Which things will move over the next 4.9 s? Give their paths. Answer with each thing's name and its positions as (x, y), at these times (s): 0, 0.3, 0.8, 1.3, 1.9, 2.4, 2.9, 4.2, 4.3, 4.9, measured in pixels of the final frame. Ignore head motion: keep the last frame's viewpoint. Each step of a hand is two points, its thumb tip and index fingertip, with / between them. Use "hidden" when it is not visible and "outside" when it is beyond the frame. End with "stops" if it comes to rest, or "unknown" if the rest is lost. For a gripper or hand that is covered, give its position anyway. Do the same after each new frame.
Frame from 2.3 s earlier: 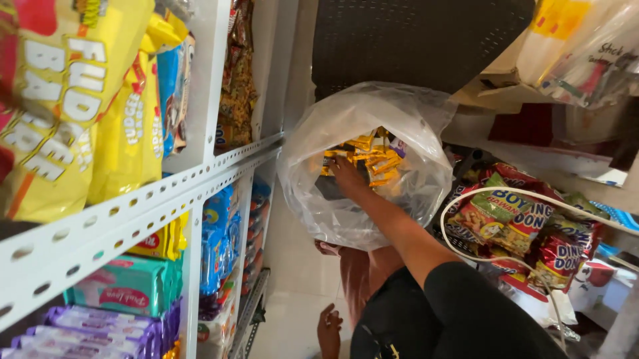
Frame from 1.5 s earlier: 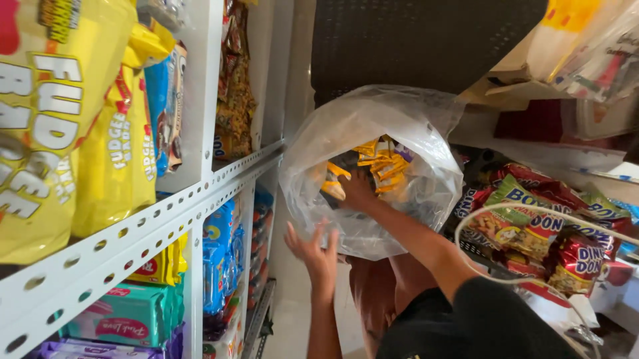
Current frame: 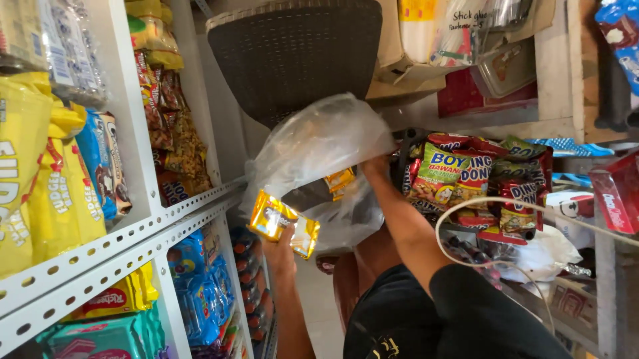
clear plastic bag: (319, 172) (301, 186) (301, 181) (322, 178) (317, 180) (317, 180) (319, 177) (320, 203) (320, 201) (316, 193)
yellow Richoco wafer pack: (285, 224) (275, 229) (277, 220) (281, 213) (276, 213) (280, 216) (263, 207) (270, 319) (276, 320) (283, 312)
purple wafer pack: (322, 172) (322, 172) (322, 172) (322, 172) (335, 180) (339, 185) (314, 206) stops
left hand: (291, 226)/(279, 217) (282, 229)/(273, 222) (284, 223)/(278, 216) (289, 219)/(277, 205) (288, 220)/(274, 210) (289, 236)/(274, 217) (274, 221)/(261, 202) (259, 328)/(250, 314) (265, 328)/(256, 315) (272, 320)/(266, 307)
right hand: (345, 159)/(362, 135) (325, 183)/(320, 166) (341, 174)/(335, 157) (378, 167)/(380, 148) (346, 185)/(343, 181) (325, 184)/(320, 177) (328, 167)/(319, 158) (305, 144)/(304, 120) (298, 137)/(297, 119) (309, 262)/(295, 239)

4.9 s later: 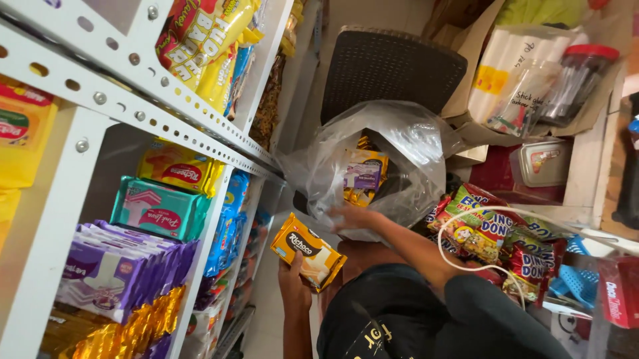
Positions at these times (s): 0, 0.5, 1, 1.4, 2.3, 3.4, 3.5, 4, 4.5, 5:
clear plastic bag: (371, 170) (371, 165) (384, 182) stops
yellow Richoco wafer pack: (308, 252) (312, 252) (309, 249) (316, 238) (278, 326) (239, 275) (221, 259) (151, 277) hidden hidden
left hand: (298, 253)/(294, 243) (301, 253)/(298, 242) (298, 251)/(294, 240) (308, 247)/(300, 233) (232, 351)/(237, 347) outside outside (120, 313)/(118, 309) (118, 314)/(118, 308) (124, 313)/(122, 308)
right hand: (332, 233)/(326, 212) (341, 204)/(345, 202) (338, 180)/(329, 168) (355, 203)/(347, 199) (304, 310)/(287, 299) (259, 261)/(252, 245) (242, 247)/(238, 233) (135, 251)/(133, 242) (137, 239)/(132, 233) (139, 234)/(140, 226)

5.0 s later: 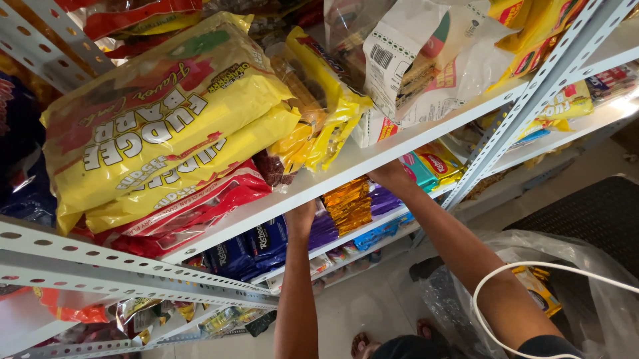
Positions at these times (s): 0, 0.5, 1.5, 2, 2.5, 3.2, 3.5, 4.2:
left hand: (309, 190)/(308, 187) (308, 191)/(307, 188) (308, 193)/(307, 190) (309, 195)/(308, 192) (286, 202)/(290, 205) (268, 277)/(269, 273) (279, 261)/(276, 251) (291, 224)/(284, 223)
right hand: (362, 160)/(363, 157) (363, 162)/(365, 158) (365, 167)/(364, 159) (371, 167)/(371, 168) (408, 258)/(408, 257) (458, 342)/(463, 340) (432, 339)/(433, 336) (448, 348)/(449, 343)

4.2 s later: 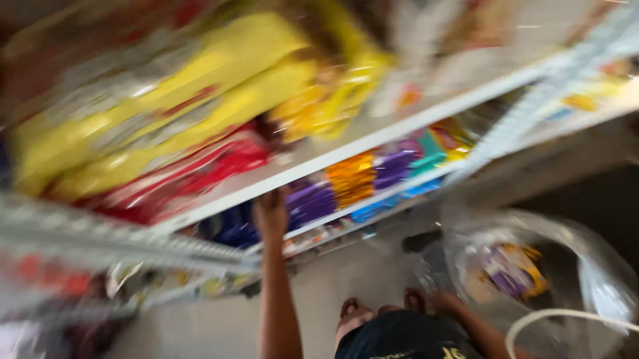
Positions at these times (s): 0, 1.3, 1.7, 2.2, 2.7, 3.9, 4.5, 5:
left hand: (280, 189)/(272, 188) (263, 204)/(263, 187) (271, 186)/(265, 183) (292, 191)/(277, 180) (292, 202)/(274, 182) (288, 208)/(274, 189) (264, 224)/(253, 216) (387, 259)/(389, 258)
right hand: (431, 310)/(432, 306) (433, 314)/(436, 313) (432, 306)/(430, 304) (434, 307)/(435, 308) (436, 303)/(438, 305) (436, 308)/(437, 308) (440, 312)/(444, 313) (437, 270)/(436, 265)

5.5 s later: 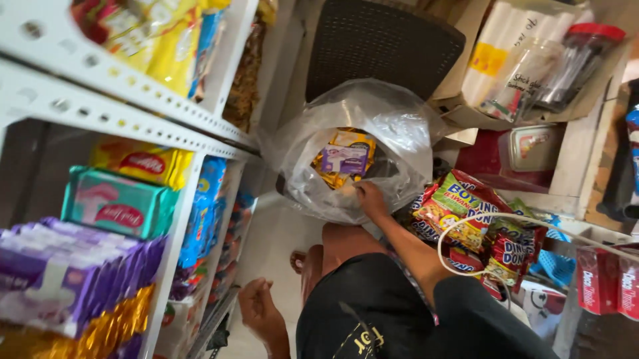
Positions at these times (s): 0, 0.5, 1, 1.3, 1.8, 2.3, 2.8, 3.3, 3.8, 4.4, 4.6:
clear plastic bag: (357, 152) (387, 184) stops
purple wafer pack: (344, 160) (343, 152) (337, 160) (338, 167) (334, 237) (264, 303) (250, 317) (265, 320) (237, 294) (171, 202) (168, 208)
left hand: (262, 285)/(261, 280) (307, 259)/(309, 255) (303, 267)/(305, 261) (307, 261)/(307, 256) (310, 254)/(295, 242) (255, 316)/(251, 307) (237, 343)/(236, 322) (259, 322)/(262, 318) (240, 344)/(221, 322) (274, 334)/(271, 315) (261, 332)/(256, 316)
right hand: (358, 188)/(355, 184) (354, 160)/(354, 143) (353, 162)/(354, 150) (349, 170)/(350, 157) (352, 217)/(342, 207) (286, 265)/(263, 240) (260, 290)/(246, 275) (262, 282)/(245, 251) (264, 279)/(252, 264) (151, 184)/(143, 173) (148, 193)/(136, 181)

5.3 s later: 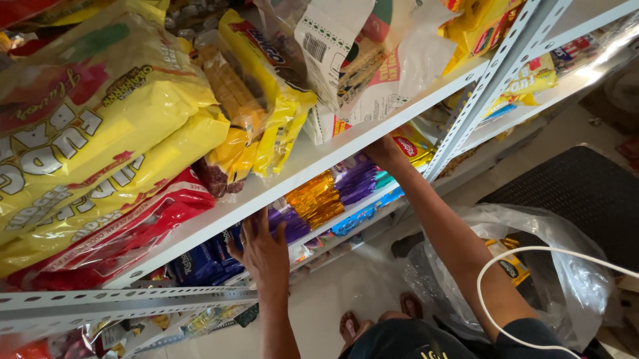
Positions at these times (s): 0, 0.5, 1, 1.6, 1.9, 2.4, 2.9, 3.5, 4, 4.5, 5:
yellow Richoco wafer pack: (506, 263) (506, 263) (506, 263) (506, 263) (506, 263) (506, 263) (490, 242) (492, 236) (470, 247) (416, 263) (367, 259)
left hand: (283, 225)/(261, 203) (282, 226)/(263, 209) (281, 227)/(268, 208) (335, 256)/(334, 246) (390, 290)/(392, 283) (425, 294)/(428, 287) (418, 290)/(423, 285) (414, 292)/(416, 289) (416, 282)/(419, 277) (396, 266)/(393, 262) (355, 261)/(352, 253)
right hand: (362, 148)/(358, 137) (367, 156)/(364, 148) (365, 152)/(365, 143) (412, 228)/(410, 223) (434, 264)/(432, 260) (443, 280)/(457, 264) (474, 253)/(482, 243) (472, 241)/(480, 232) (463, 258)/(468, 262) (419, 268)/(413, 266) (385, 267)/(383, 256)

